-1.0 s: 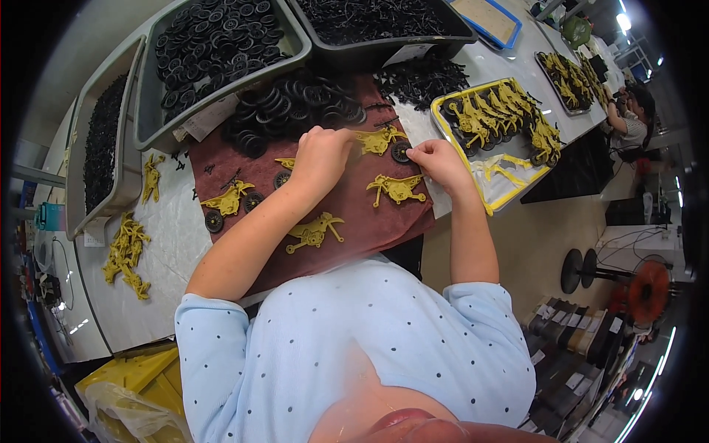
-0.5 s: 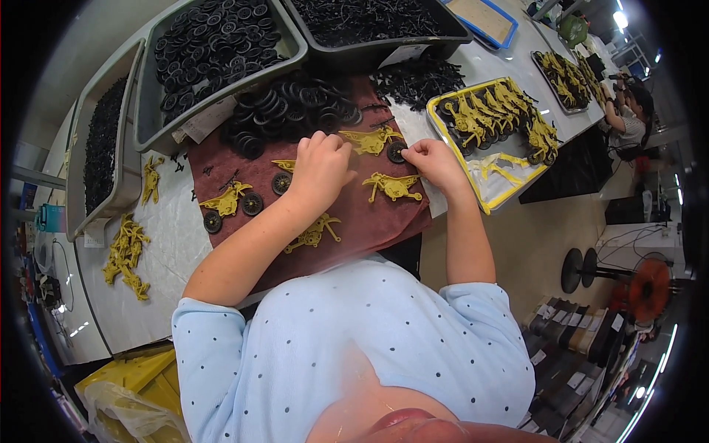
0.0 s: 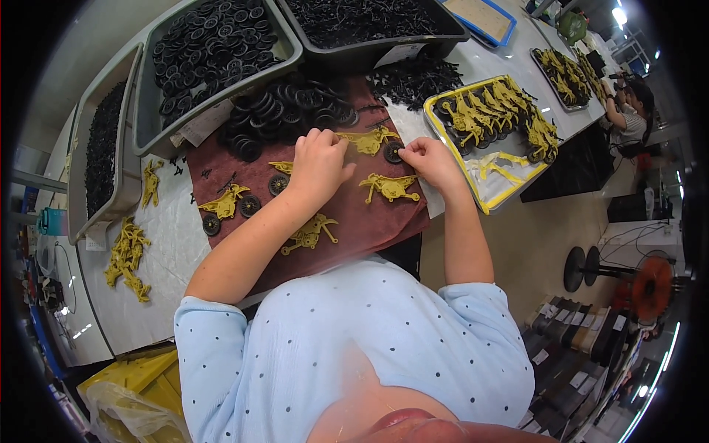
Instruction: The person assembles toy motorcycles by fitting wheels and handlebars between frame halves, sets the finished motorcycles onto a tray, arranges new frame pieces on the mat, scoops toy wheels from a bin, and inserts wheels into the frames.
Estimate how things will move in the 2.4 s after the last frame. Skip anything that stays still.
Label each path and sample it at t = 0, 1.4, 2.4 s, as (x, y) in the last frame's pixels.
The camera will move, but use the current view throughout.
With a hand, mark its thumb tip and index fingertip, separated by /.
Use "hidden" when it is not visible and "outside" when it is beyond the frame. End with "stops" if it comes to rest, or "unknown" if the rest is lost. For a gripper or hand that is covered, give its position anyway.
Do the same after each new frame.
yellow motorcycle frame half: (369, 141) (344, 144) (344, 144)
left hand: (347, 166)/(343, 143) (185, 164)/(184, 152) (200, 182)/(197, 176)
right hand: (400, 154)/(406, 157) (363, 144)/(363, 138) (229, 133)/(230, 134)

